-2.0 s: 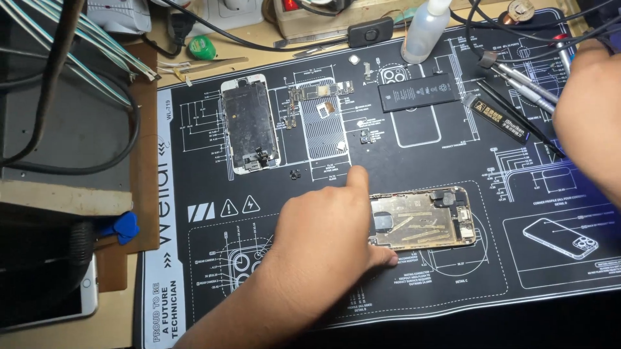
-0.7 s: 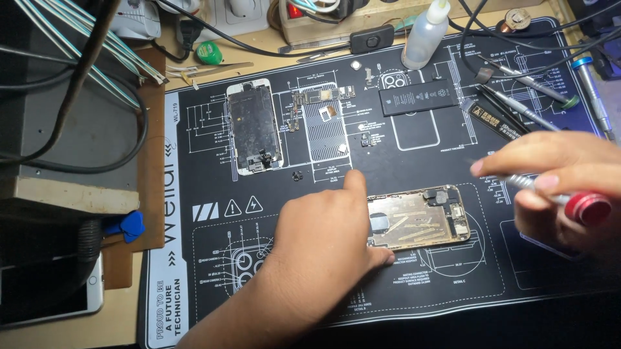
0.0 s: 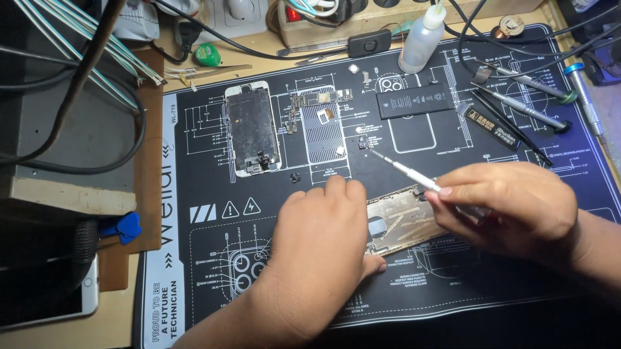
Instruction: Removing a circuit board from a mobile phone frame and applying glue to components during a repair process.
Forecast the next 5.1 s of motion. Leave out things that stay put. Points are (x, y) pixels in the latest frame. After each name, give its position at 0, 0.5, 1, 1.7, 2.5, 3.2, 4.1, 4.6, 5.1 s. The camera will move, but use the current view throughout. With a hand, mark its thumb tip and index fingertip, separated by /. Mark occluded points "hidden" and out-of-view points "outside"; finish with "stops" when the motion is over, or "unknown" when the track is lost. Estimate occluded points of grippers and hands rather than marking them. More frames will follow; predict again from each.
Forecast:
gold phone frame: (396, 222) (391, 217) (400, 213) (408, 210) (402, 196) (405, 194) (407, 193) (406, 190) (405, 188)
silver screwdriver with red cap: (432, 185) (433, 212) (429, 217) (425, 224) (413, 209) (407, 208) (414, 211) (426, 198) (420, 208)
left hand: (384, 269)/(349, 211) (382, 265)/(342, 212) (384, 266)/(347, 214) (398, 251)/(358, 207) (399, 243)/(359, 192) (400, 234)/(357, 190) (402, 234)/(357, 190) (398, 229)/(358, 188) (409, 239)/(358, 192)
right hand: (430, 207)/(439, 192) (424, 227)/(430, 203) (404, 292)/(458, 247) (428, 232)/(416, 204) (423, 221)/(406, 193) (420, 226)/(400, 193) (422, 222)/(405, 193) (427, 210)/(417, 192) (425, 220)/(413, 196)

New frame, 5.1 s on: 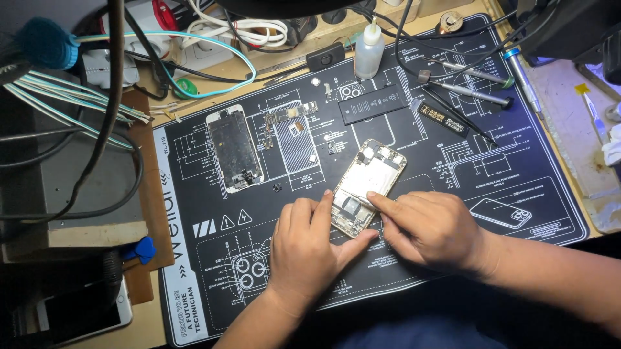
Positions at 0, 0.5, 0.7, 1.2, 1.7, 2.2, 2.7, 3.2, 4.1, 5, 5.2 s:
silver screwdriver with red cap: (374, 207) (368, 206) (369, 206) (368, 206) (367, 205) (365, 207) (358, 205) (359, 205) (364, 205) stops
right hand: (385, 214)/(372, 196) (381, 219)/(366, 199) (379, 219)/(365, 199) (380, 218)/(366, 199) (379, 218)/(365, 198) (374, 218)/(363, 201) (374, 222)/(359, 203) (370, 215)/(363, 202) (374, 213)/(365, 199) (382, 217)/(362, 203) (382, 216)/(364, 203)

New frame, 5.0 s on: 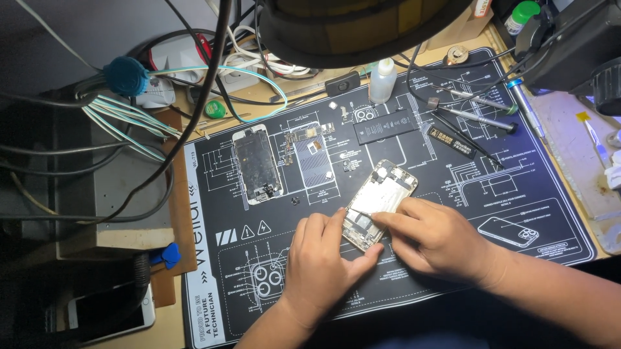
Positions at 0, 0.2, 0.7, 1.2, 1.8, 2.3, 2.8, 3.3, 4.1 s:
gold phone frame: (378, 205) (379, 204) (380, 214) (379, 215) (376, 215) (372, 215) (378, 210) stops
silver screwdriver with red cap: (375, 218) (376, 219) (411, 167) (406, 166) (402, 176) (397, 185) (398, 213) (384, 228) (377, 231)
left hand: (378, 243)/(342, 211) (378, 243)/(341, 211) (367, 249)/(343, 210) (365, 250)/(342, 210) (365, 250)/(340, 211) (370, 252)/(332, 218) (362, 250)/(333, 220) (375, 251)/(336, 226) (377, 249)/(339, 222)
right hand: (393, 231)/(375, 217) (394, 229)/(376, 217) (426, 183)/(410, 158) (423, 191)/(400, 151) (417, 189)/(399, 144) (409, 200)/(395, 170) (403, 224)/(396, 202) (404, 231)/(382, 218) (389, 237)/(376, 221)

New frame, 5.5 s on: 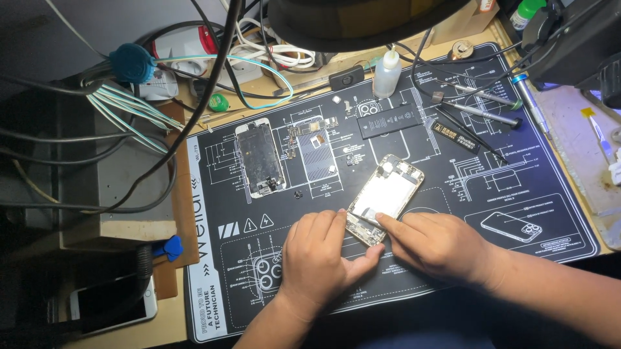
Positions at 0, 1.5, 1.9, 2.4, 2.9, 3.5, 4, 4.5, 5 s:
silver screwdriver with red cap: (378, 225) (372, 227) (374, 225) (373, 223) (378, 225) (374, 224) (406, 186) (402, 163) hidden
left hand: (380, 242)/(343, 215) (375, 241)/(344, 225) (375, 242)/(344, 222) (376, 242)/(343, 218) (375, 240)/(343, 217) (376, 241)/(343, 216) (370, 245)/(344, 213) stops
right hand: (391, 233)/(379, 216) (390, 241)/(375, 222) (388, 236)/(374, 220) (391, 232)/(377, 221) (385, 235)/(377, 218) (385, 231)/(377, 217) (413, 193)/(405, 176) (419, 180)/(400, 155) (409, 189)/(389, 148)

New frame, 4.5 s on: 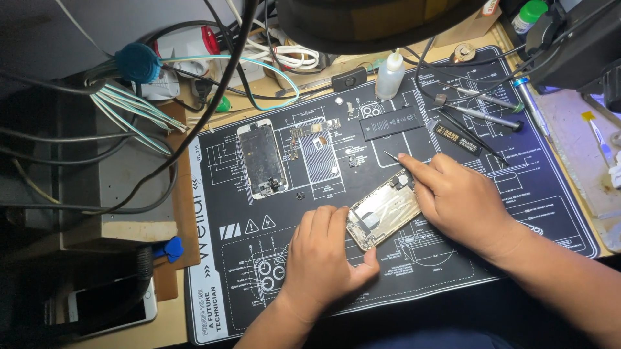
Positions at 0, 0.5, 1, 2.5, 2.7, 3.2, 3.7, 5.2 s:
gold phone frame: (385, 210) (385, 213) (383, 213) (381, 216) (381, 215) (391, 216) (375, 227) (383, 245)
silver screwdriver with red cap: (405, 165) hidden hidden (393, 183) (405, 177) (424, 180) (416, 193) (394, 195)
left hand: (370, 250)/(345, 213) (370, 249)/(344, 213) (369, 250)/(343, 214) (360, 248)/(341, 210) (360, 249)/(342, 209) (355, 248)/(346, 202) (323, 214)/(327, 194) (339, 223)/(344, 208)
right hand: (421, 183)/(403, 157) (411, 191)/(391, 150) (416, 190)/(395, 147) (397, 190)/(388, 182) (401, 188)/(393, 184) (412, 193)/(415, 199) (397, 210)/(416, 219) (387, 200)/(375, 195)

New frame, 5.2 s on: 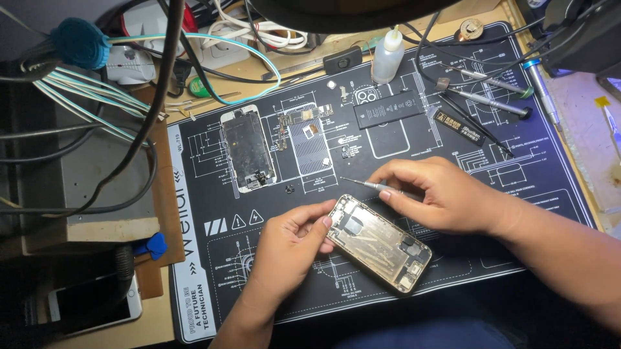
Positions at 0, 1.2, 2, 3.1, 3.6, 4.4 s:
gold phone frame: (377, 243) (364, 235) (361, 229) (359, 229) (360, 231) (363, 233)
silver screwdriver with red cap: (390, 190) (366, 219) (358, 216) stops
right hand: (383, 196)/(370, 190) (380, 226)/(357, 207) (369, 229)/(357, 208) (363, 217)/(374, 216) (364, 219)/(369, 215) (364, 217)/(369, 212)

